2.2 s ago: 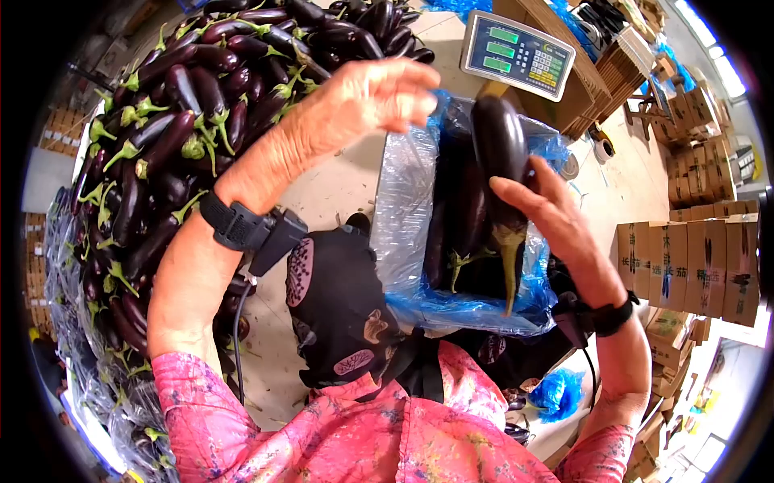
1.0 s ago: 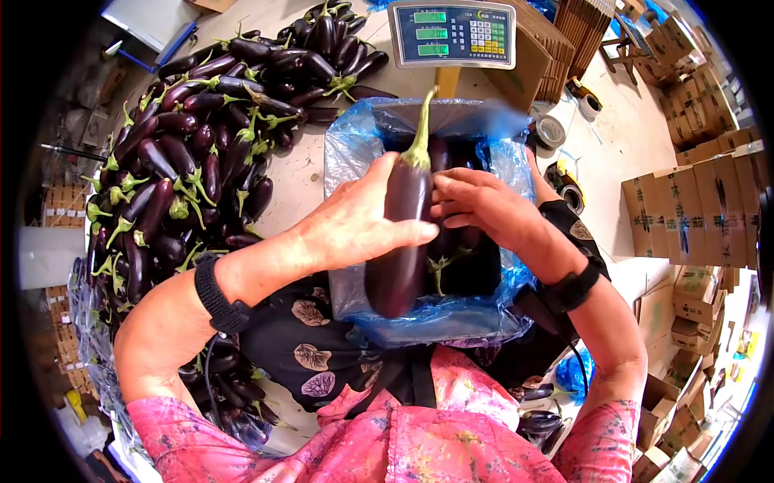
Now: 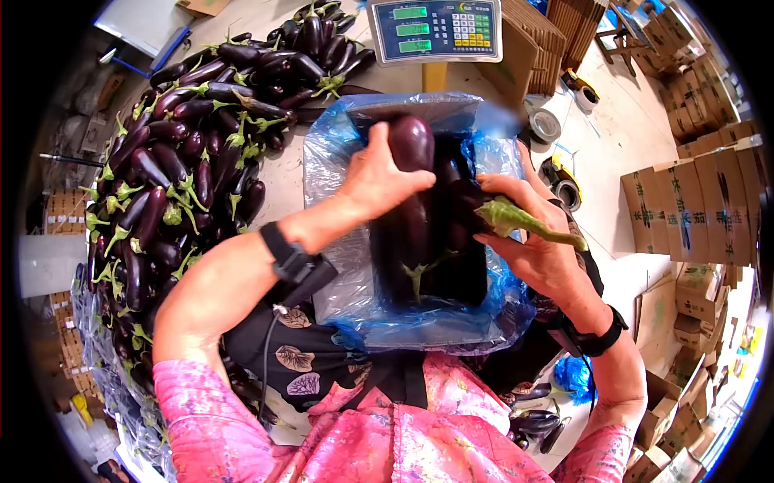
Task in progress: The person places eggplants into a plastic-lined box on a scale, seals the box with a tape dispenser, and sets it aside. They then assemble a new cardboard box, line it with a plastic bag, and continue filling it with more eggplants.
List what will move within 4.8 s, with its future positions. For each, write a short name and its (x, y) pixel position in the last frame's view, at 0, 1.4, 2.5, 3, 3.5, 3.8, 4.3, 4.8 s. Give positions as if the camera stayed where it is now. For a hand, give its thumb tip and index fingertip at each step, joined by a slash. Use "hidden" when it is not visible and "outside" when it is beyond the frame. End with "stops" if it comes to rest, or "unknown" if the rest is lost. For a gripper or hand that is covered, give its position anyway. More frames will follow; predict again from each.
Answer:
large purple eggplant with long green stem: (474, 210) (383, 229) (391, 232) (396, 251) stops
left hand: (428, 177)/(389, 133) (364, 269)/(383, 147) (395, 274)/(421, 276) (351, 178)/(367, 148) (287, 147)/(290, 132) (282, 177)/(287, 174) (294, 171)/(303, 173) (335, 110)/(343, 104)
right hand: (484, 234)/(488, 185) (420, 238)/(416, 230) (436, 256)/(430, 237) (403, 305)/(431, 288) (451, 260)/(452, 237) (517, 176)/(515, 174) (520, 170)/(523, 159) (483, 118)/(479, 108)

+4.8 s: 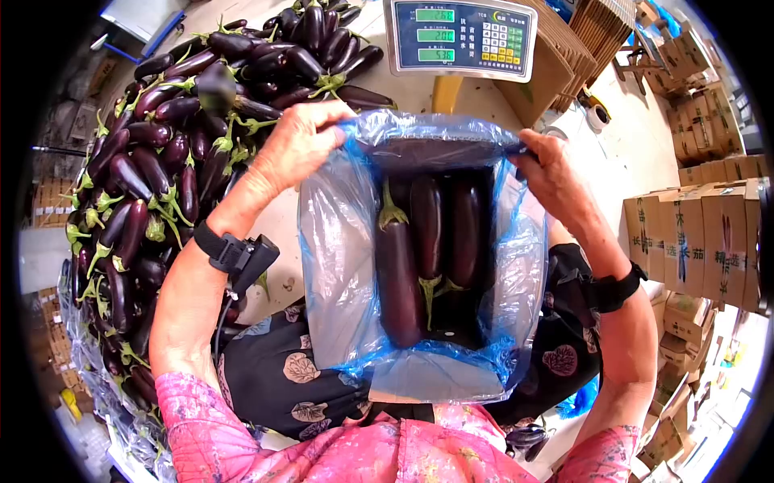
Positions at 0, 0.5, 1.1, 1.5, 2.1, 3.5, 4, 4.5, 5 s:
blue plastic liner bag: (426, 256) (427, 289) (411, 280) (423, 318) (476, 309) (457, 286) (430, 256) (432, 274) (431, 255)
left hand: (345, 133)/(354, 125) (325, 222)/(345, 209) (314, 190)/(296, 206) (430, 288)/(437, 273) (420, 318)/(411, 326) (393, 267)/(406, 256) (422, 360)/(432, 349) (444, 282)/(446, 280) (427, 302)/(437, 300)
right hand: (517, 159)/(512, 145) (512, 270)/(505, 271) (496, 311)/(512, 302) (466, 331)/(472, 305) (550, 336)/(532, 340) (540, 302)/(517, 291) (431, 298)/(429, 289) (470, 333)/(464, 324) (452, 322)/(453, 321)

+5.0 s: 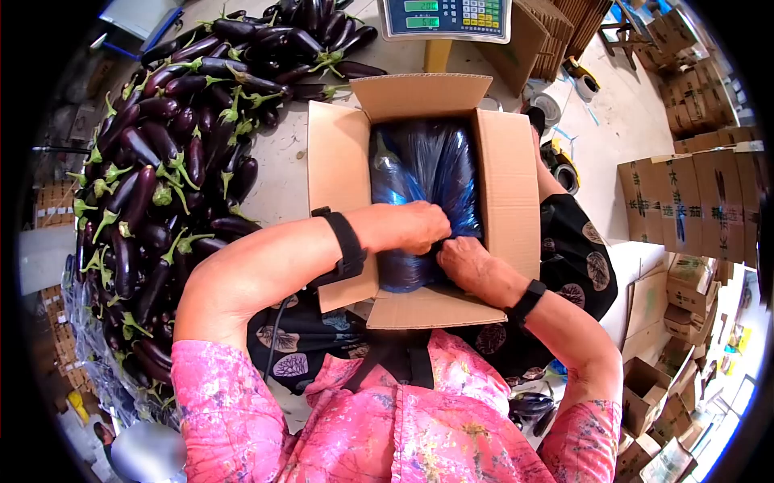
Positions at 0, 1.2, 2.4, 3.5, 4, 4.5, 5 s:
cardboard box: (424, 203) (426, 201) (397, 194) (412, 157) (419, 174) (443, 171) (447, 159)
blue plastic liner bag: (424, 199) (433, 199) (393, 192) hidden hidden hidden hidden
yellow tape dispenser with tape roll: (561, 167) (561, 167) (561, 167) (561, 167) (561, 167) (561, 167) (545, 182)
left hand: (421, 242)/(432, 241) (417, 219)/(422, 148) (348, 94)/(319, 47) (424, 115)/(423, 70) (436, 119)/(433, 79) (471, 122)/(479, 86) (468, 122)/(478, 86)
right hand: (449, 266)/(450, 266) (449, 262)/(454, 234) (426, 273)/(433, 223) (391, 259)/(401, 183) (644, 235)/(645, 223) (574, 194)/(585, 182) (551, 195)/(557, 194)

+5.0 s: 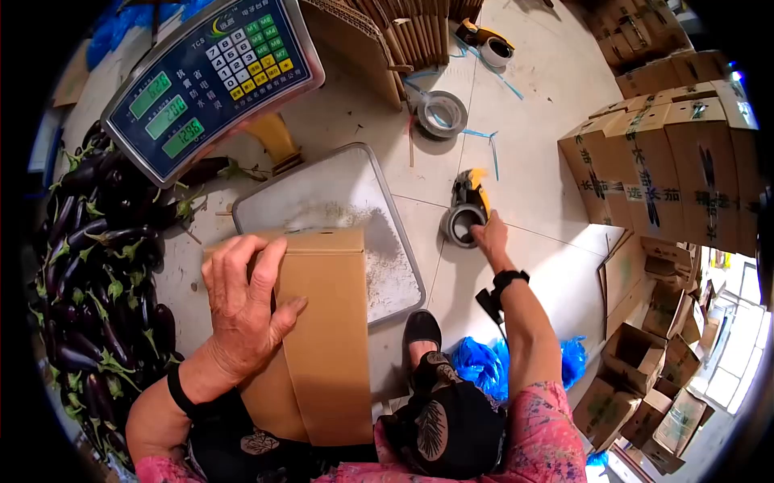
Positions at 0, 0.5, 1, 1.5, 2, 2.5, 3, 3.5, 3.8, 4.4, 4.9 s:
cardboard box: (302, 332) (303, 351) (307, 351) (290, 349) stops
yellow tape dispenser with tape roll: (467, 210) (564, 269) (330, 476) (259, 402) (249, 406) (312, 401) (328, 395) (295, 403) (240, 401) (271, 403) (277, 400)
left hand: (297, 300)/(282, 242) (297, 301)/(274, 257) (292, 300)/(270, 259) (161, 406)/(190, 383) (182, 416)/(202, 414) (196, 432)/(216, 412) (231, 412)/(251, 415) (230, 405)/(244, 408) (202, 380)/(219, 383) (182, 326)/(193, 333) (251, 311)/(250, 311)
right hand: (479, 226)/(486, 219) (564, 299)/(555, 248) outside/(332, 427) (278, 429)/(261, 396) (274, 429)/(253, 402) (323, 419)/(308, 367) (327, 402)/(326, 360) (313, 414)/(289, 378) (277, 424)/(238, 385) (308, 427)/(289, 398) (318, 421)/(293, 391)

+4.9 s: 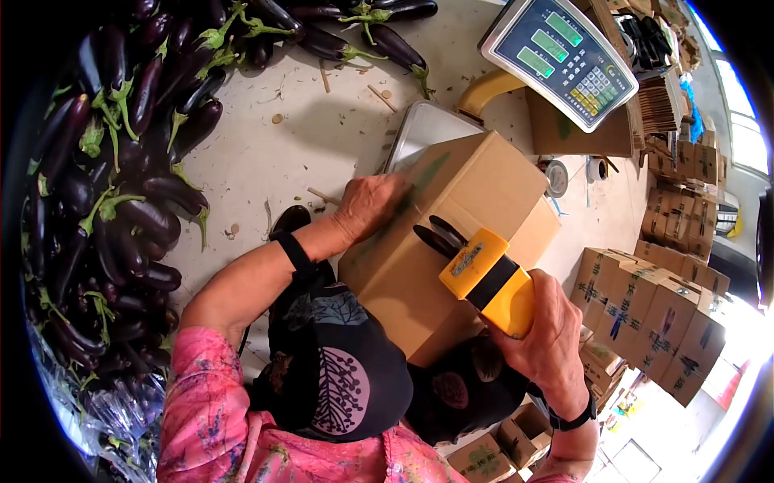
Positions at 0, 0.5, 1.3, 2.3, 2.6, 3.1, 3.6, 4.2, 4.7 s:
cardboard box: (450, 242) (450, 242) (463, 257) (455, 259) (454, 260) (442, 243) (462, 261) stops
yellow tape dispenser with tape roll: (491, 283) (490, 283) (491, 286) (519, 309) (517, 316) (503, 295) (513, 294) (578, 348) (581, 339)
left hand: (398, 189)/(395, 188) (396, 170)/(392, 169) (520, 217)/(544, 176) (514, 212)/(540, 180) (514, 210)/(540, 179) (439, 201)/(442, 203) (539, 215)/(556, 181) (545, 215)/(551, 180) (548, 222)/(549, 185)
right hand: (494, 319)/(526, 279) (494, 320)/(525, 276) (499, 327)/(532, 287) (529, 334)/(550, 310) (515, 330)/(535, 315) (491, 304)/(513, 284) (500, 306)/(524, 293) (578, 362)/(605, 351) (573, 355)/(604, 339)

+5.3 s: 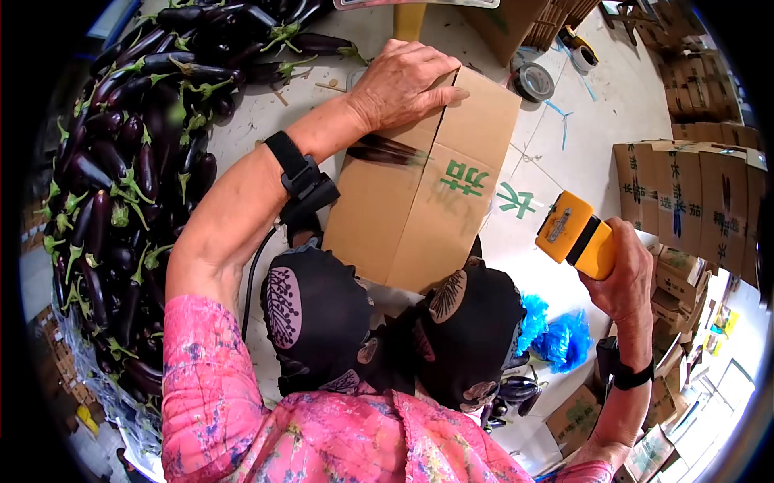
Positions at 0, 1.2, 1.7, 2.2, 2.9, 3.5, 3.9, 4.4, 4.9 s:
cardboard box: (426, 179) (442, 167) (402, 150) (411, 151) (413, 147) (400, 148) (378, 140) stops
yellow tape dispenser with tape roll: (578, 237) (535, 203) (382, 130) (505, 181) (496, 191) (419, 138) (371, 119) (493, 193) (486, 208)
left hand: (464, 98)/(456, 69) (397, 128)/(423, 141) (336, 98)/(340, 92) (359, 97)/(355, 89) (361, 98)/(379, 110) (336, 80)/(353, 84) (358, 69)/(336, 43) (349, 69)/(331, 41) (347, 65)/(330, 39)
right hand: (582, 258)/(604, 228) (532, 227)/(550, 195) (425, 156)/(427, 113) (518, 209)/(541, 181) (493, 207)/(506, 182) (447, 174)/(474, 134) (424, 150)/(432, 116) (497, 219)/(520, 195) (499, 234)/(513, 213)

